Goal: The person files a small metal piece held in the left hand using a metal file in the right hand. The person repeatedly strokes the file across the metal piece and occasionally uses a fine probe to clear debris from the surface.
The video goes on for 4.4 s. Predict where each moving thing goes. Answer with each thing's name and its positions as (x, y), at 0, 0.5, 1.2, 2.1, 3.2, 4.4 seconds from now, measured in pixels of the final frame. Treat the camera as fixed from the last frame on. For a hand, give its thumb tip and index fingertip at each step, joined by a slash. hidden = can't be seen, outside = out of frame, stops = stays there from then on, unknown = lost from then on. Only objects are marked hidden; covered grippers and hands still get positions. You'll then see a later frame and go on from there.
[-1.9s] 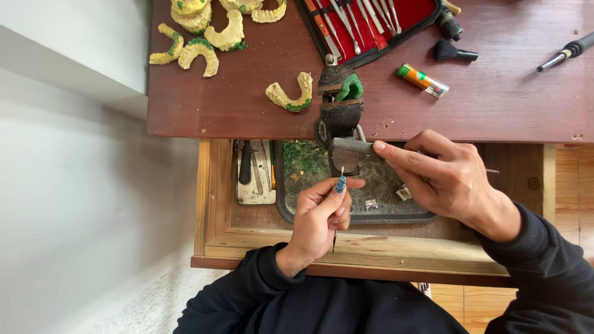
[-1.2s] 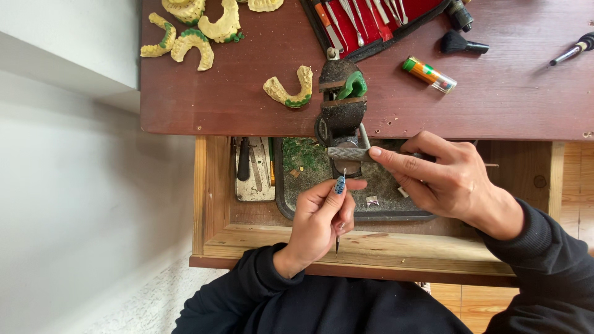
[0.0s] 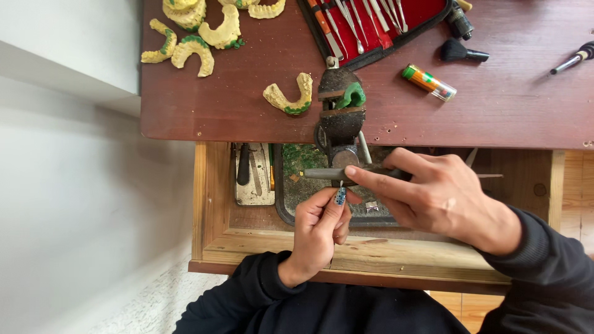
left hand: (342, 198)/(358, 203) (342, 197)/(357, 204) (340, 197)/(355, 203) (342, 198)/(356, 204) (340, 196)/(356, 206) (345, 196)/(361, 188)
right hand: (375, 186)/(352, 168) (384, 186)/(355, 171) (378, 184)/(349, 168) (403, 183)/(377, 169) (389, 187)/(362, 171) (394, 168)/(377, 154)

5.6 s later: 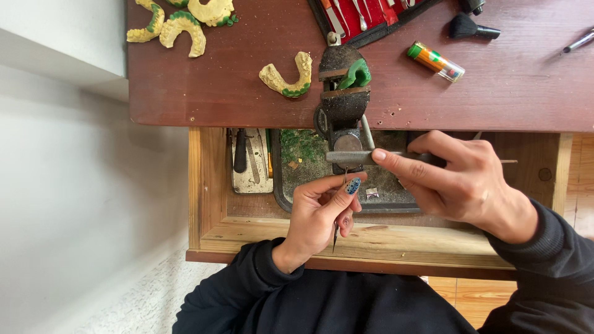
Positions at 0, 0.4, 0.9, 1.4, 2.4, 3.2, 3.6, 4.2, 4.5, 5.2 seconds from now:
left hand: (352, 189)/(363, 175) (344, 199)/(362, 178) (329, 216)/(336, 204) (348, 210)/(342, 196) (344, 196)/(345, 187) (345, 199)/(341, 186) (349, 203)/(341, 188) (346, 200)/(339, 189) (331, 189)/(333, 184) (342, 190)/(336, 193)
right hand: (403, 161)/(380, 152) (395, 179)/(370, 165) (390, 176)/(366, 161) (414, 160)/(399, 141) (414, 154)/(398, 135) (395, 167)/(375, 144) (387, 165)/(366, 142) (390, 148)/(367, 129) (417, 148)/(400, 128) (397, 172)/(379, 150)

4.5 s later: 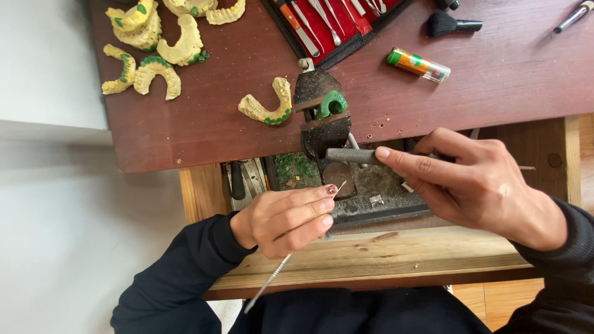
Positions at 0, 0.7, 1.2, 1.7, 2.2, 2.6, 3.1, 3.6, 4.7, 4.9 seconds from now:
right hand: (408, 166)/(386, 150) (391, 194)/(368, 176) (391, 193)/(365, 174) (375, 187)/(350, 170) (390, 187)/(364, 168) (378, 192)/(354, 174) (394, 193)/(366, 178) (378, 190)/(352, 172) (376, 187)/(349, 170) (386, 176)/(364, 161)

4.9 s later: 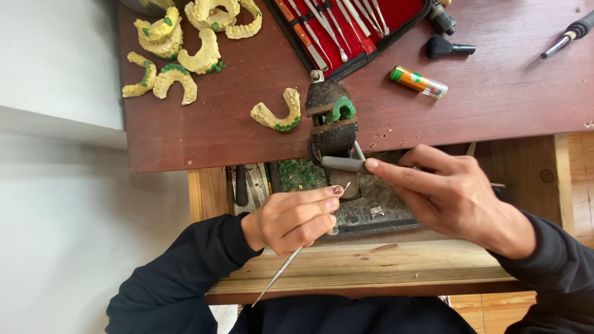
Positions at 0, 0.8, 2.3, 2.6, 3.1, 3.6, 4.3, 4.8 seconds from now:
left hand: (330, 222)/(331, 217) (319, 219)/(326, 209) (318, 228)/(330, 210) (320, 219)/(328, 210) (318, 231)/(331, 211) (315, 229)/(329, 210) (292, 232)/(297, 226) (294, 247)/(300, 234)
right hand: (391, 177)/(372, 162) (399, 195)/(376, 178) (389, 196)/(369, 176) (421, 193)/(401, 176) (420, 193)/(402, 176) (433, 197)/(424, 180) (373, 232)/(362, 209) (369, 252)/(351, 231)

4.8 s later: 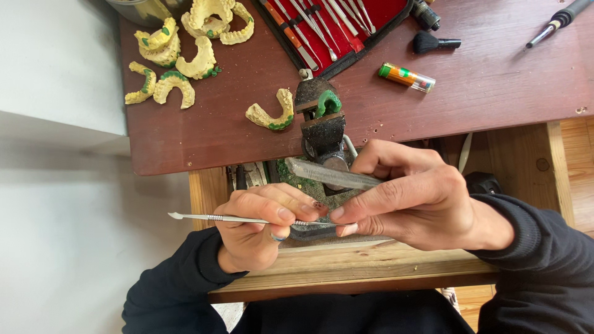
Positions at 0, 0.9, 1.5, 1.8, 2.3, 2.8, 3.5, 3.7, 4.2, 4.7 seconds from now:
left hand: (281, 229)/(287, 219) (311, 256)/(326, 245) (316, 194)/(326, 191) (321, 199)/(319, 201) (323, 198)/(318, 198) (323, 201)/(320, 201) (331, 209)/(333, 209) (332, 211)/(333, 209) (338, 214)/(352, 206) (339, 214)/(353, 195)
right hand: (353, 233)/(335, 213) (348, 233)/(337, 221) (386, 166)/(379, 126) (395, 185)/(378, 163) (395, 202)/(374, 183) (392, 205)/(369, 185) (401, 200)/(380, 183) (397, 198)/(378, 183) (400, 199)/(381, 184) (409, 196)/(389, 181)

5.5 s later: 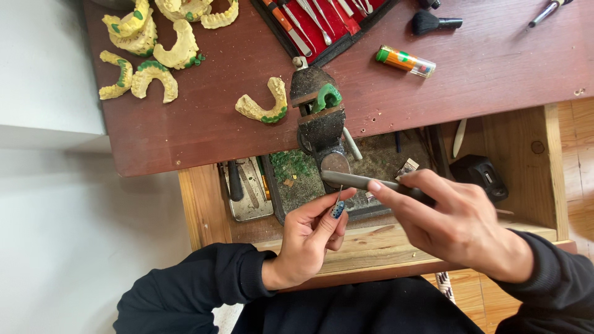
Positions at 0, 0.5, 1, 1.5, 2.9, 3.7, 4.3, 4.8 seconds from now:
right hand: (402, 201)/(376, 184) (383, 198)/(355, 179) (383, 197)/(354, 180) (408, 212)/(369, 194) (387, 204)/(350, 184) (389, 202)/(361, 189) (381, 194)/(353, 181) (391, 199)/(363, 188)

